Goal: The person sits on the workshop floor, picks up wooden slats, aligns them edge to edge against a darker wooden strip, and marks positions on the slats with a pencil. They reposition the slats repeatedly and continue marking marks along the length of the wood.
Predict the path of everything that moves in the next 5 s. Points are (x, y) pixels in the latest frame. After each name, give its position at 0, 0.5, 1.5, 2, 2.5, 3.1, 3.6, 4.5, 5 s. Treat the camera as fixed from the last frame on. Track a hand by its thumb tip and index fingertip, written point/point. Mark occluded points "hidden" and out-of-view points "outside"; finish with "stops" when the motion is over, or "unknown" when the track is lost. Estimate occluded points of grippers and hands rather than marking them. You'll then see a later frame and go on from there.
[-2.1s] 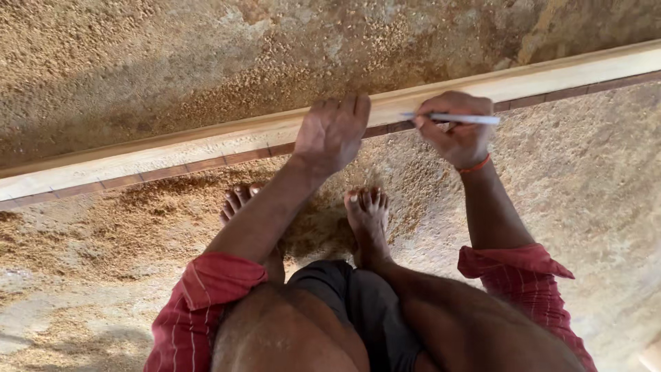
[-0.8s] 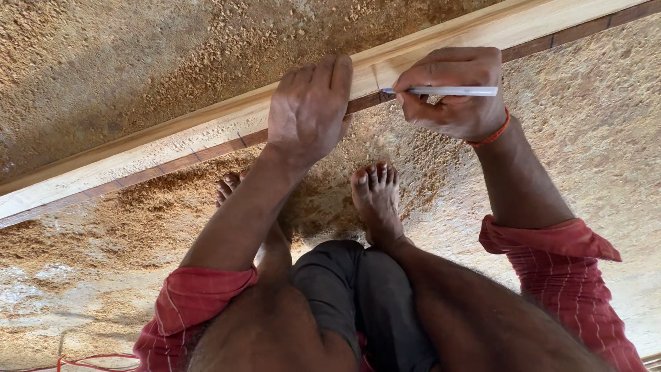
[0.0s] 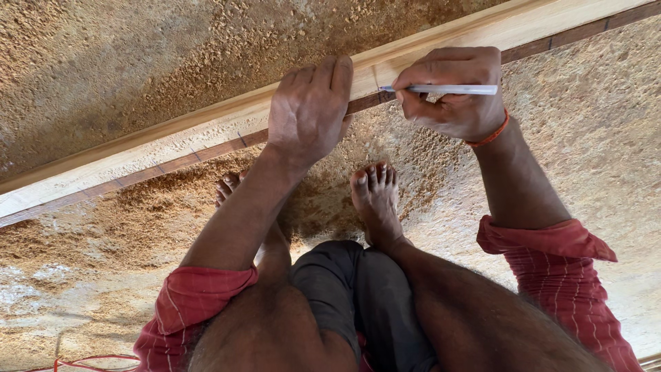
white and blue pen: (442, 89) (439, 89) (519, 98) (595, 61) (482, 32) (524, 25) (523, 49) (510, 57) (510, 57)
left hand: (340, 93)/(337, 57) (342, 100)/(336, 59) (343, 82)/(345, 57) (340, 81)/(343, 59) (315, 76)/(325, 69) (374, 63)/(375, 48) (386, 62)/(385, 37) stops
right hand: (401, 88)/(401, 88) (399, 90)/(399, 88) (485, 88)/(483, 82) (558, 35)/(549, 19) (458, 71)/(460, 16) (492, 71)/(484, 3) (470, 57)/(470, 48) (466, 58)/(459, 53) (465, 59)/(460, 53)

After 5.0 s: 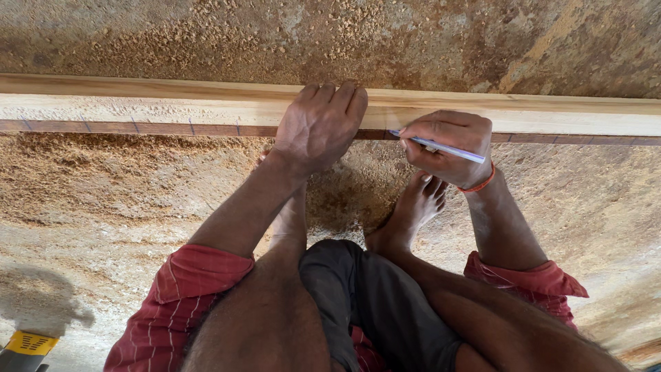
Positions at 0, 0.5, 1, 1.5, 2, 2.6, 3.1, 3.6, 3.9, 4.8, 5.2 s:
white and blue pen: (439, 147) (439, 145) (438, 145) (472, 134) (482, 137) (470, 152) (466, 153) (466, 151) (466, 152) (466, 150) (524, 139)
left hand: (347, 110)/(353, 88) (346, 111)/(352, 89) (345, 107)/(352, 87) (343, 106)/(350, 89) (346, 109)/(351, 95) (379, 117)/(388, 96) (381, 113)/(387, 98) (379, 114)/(385, 100) (379, 111)/(385, 97) (378, 113)/(387, 97) (373, 116)/(384, 98)
right hand: (408, 134)/(405, 129) (407, 132)/(406, 127) (408, 132)/(405, 129) (434, 120)/(439, 117) (450, 117)/(455, 115) (437, 141)/(439, 138) (435, 143)/(435, 140) (434, 141)/(435, 139) (434, 139)/(435, 138) (434, 139)/(435, 139) (486, 121)/(489, 118)

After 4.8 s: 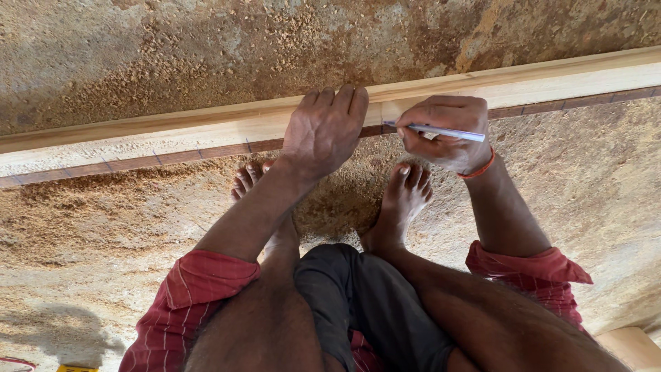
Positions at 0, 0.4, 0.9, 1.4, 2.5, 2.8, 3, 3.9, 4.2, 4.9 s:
white and blue pen: (437, 130) (497, 108) (492, 109) (484, 129) (477, 128) (477, 129) (477, 128) (531, 122) (551, 244) (558, 132)
left hand: (346, 108)/(352, 91) (343, 112)/(350, 92) (378, 112)/(389, 85) (385, 109)/(394, 84) (387, 105)/(392, 85) (387, 105)/(393, 85) (385, 106)/(393, 85) (393, 107)/(401, 85) (398, 111)/(403, 85) (389, 95)/(396, 72)
right hand: (404, 125)/(403, 124) (454, 97)/(457, 93) (453, 98)/(460, 93) (443, 126)/(447, 124) (440, 123)/(443, 122) (439, 124)/(442, 122) (439, 123)/(442, 123) (490, 114)/(490, 111) (506, 217)/(510, 211) (508, 126)/(513, 122)

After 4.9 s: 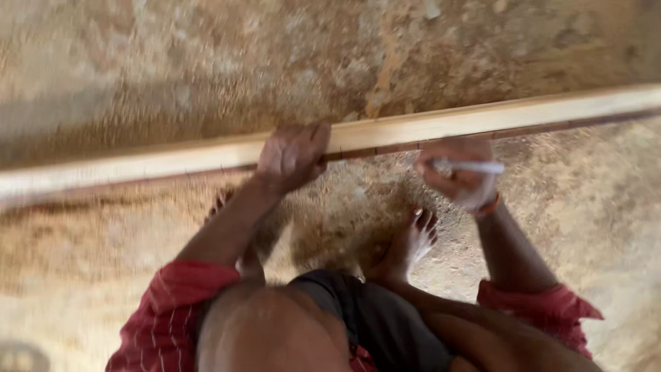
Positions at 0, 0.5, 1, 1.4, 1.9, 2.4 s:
white and blue pen: (458, 165) (416, 145) (415, 154) (422, 151) (403, 161) (398, 161)
left hand: (324, 140)/(327, 122) (316, 149)/(318, 123) (309, 148)/(316, 130) (308, 147)/(319, 131) (304, 158)/(309, 140) (310, 163)/(306, 139)
right hand: (417, 161)/(420, 158) (390, 152)/(389, 144) (388, 155)/(389, 150) (390, 152)/(390, 150) (381, 164)/(380, 160) (375, 163)/(377, 163)

